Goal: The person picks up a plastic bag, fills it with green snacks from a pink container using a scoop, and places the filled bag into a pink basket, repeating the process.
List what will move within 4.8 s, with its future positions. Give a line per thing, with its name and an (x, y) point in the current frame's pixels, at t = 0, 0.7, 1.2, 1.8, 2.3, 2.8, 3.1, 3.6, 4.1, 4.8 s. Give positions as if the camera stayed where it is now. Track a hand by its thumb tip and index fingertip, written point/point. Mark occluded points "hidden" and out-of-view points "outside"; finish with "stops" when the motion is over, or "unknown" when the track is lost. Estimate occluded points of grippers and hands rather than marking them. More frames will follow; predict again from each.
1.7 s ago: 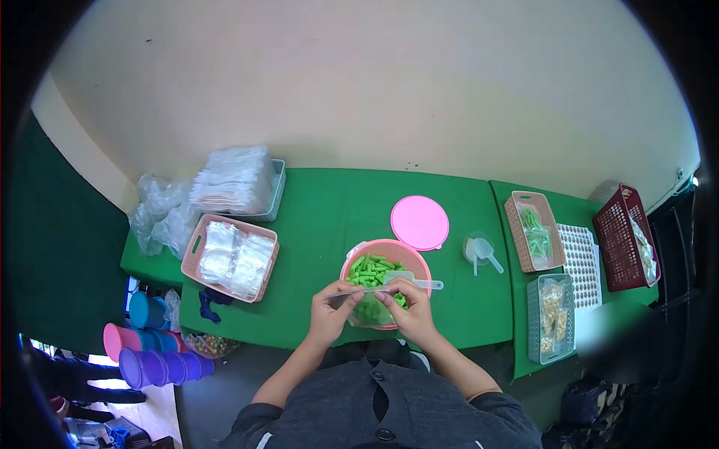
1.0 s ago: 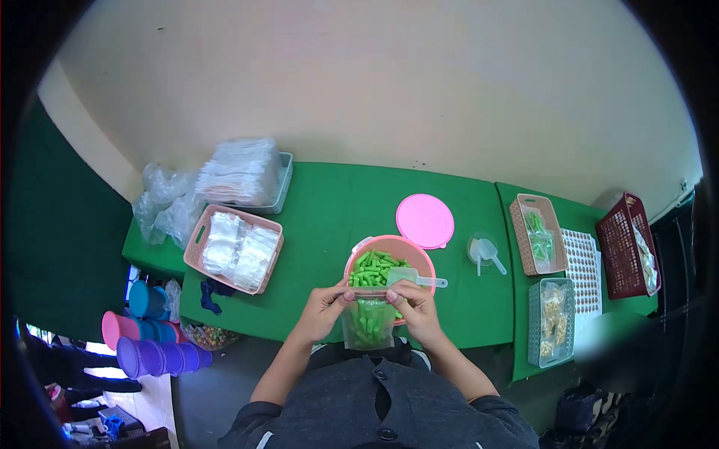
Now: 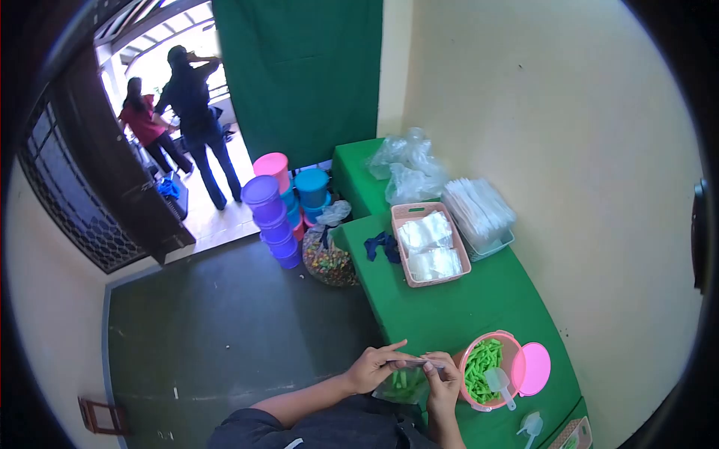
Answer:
clear zip bag of green snacks: (402, 382) outside outside (299, 378) outside outside outside stops
clear plastic zip bag: hidden hidden hidden hidden hidden hidden hidden hidden (516, 301) (516, 373)
left hand: (404, 364)/(415, 358) outside outside (295, 356)/(305, 351) (376, 378)/(382, 378) (427, 313)/(430, 313) (422, 286)/(424, 281) (421, 277)/(425, 247) (492, 315)/(498, 285) (521, 365)/(523, 358)
right hand: (423, 366)/(423, 363) outside outside (329, 399)/(335, 392) outside outside (546, 446)/(545, 447) (544, 384)/(541, 377) (533, 371)/(535, 363) (536, 378)/(544, 373)

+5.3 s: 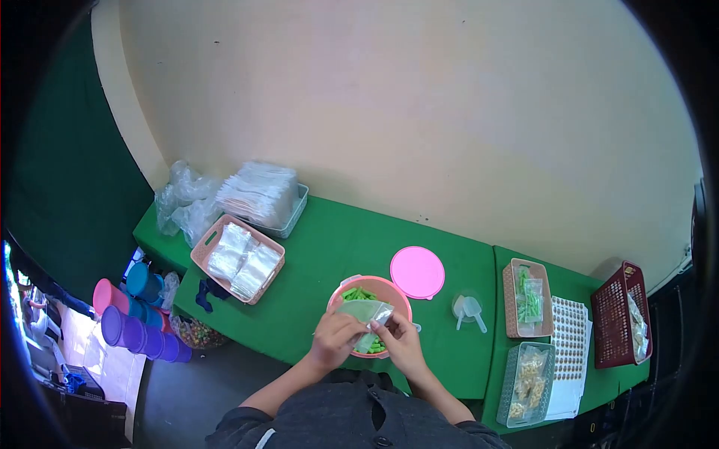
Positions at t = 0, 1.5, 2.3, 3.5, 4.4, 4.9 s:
clear plastic zip bag: (364, 318) (367, 325) (350, 345) (350, 356) (333, 333) (304, 316)
clear plastic scoop: (415, 327) (415, 327) (415, 327) (415, 327) (415, 327) (385, 306)
left hand: (366, 331)/(365, 326) (368, 344)/(370, 321) (362, 356)/(345, 335) (360, 359)/(343, 347) (346, 333)/(322, 314) (321, 311)/(304, 289)
right hand: (377, 321)/(375, 325) (370, 338)/(375, 326) (371, 317)/(368, 310) (369, 318)/(359, 330) (351, 352)/(360, 315) (396, 313)/(395, 298)

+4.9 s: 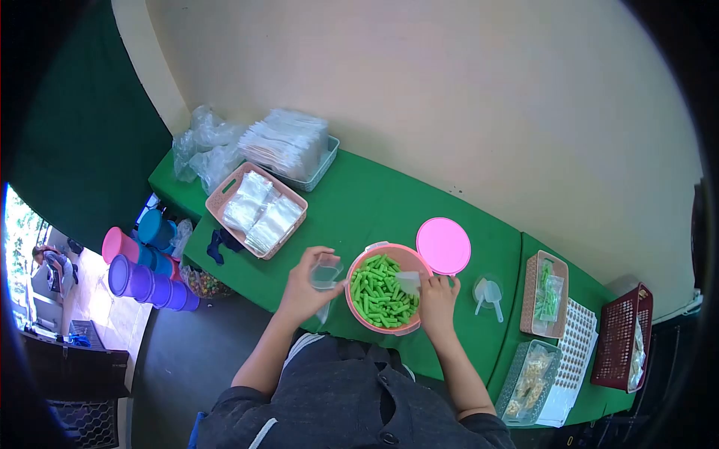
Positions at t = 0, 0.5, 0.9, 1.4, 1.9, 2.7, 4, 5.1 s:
clear plastic zip bag: (325, 285) (340, 301) (340, 304) (339, 303) (339, 285) (346, 298) (362, 300) (400, 300)
clear plastic scoop: (412, 283) (395, 278) (387, 295) (385, 304) (408, 295) (422, 300) (425, 291) (426, 291)
left hand: (344, 281)/(328, 254) (363, 297)/(344, 268) (363, 298)/(347, 270) (361, 300)/(348, 270) (363, 301)/(365, 263) (388, 316)/(401, 275) (407, 316)/(410, 275) (419, 318)/(405, 261)
right hand: (421, 290)/(422, 274) (402, 284)/(401, 271) (390, 299)/(391, 290) (387, 307)/(387, 304) (423, 298)/(417, 289) (441, 287)/(436, 268) (439, 285)/(439, 277) (435, 290)/(434, 282)

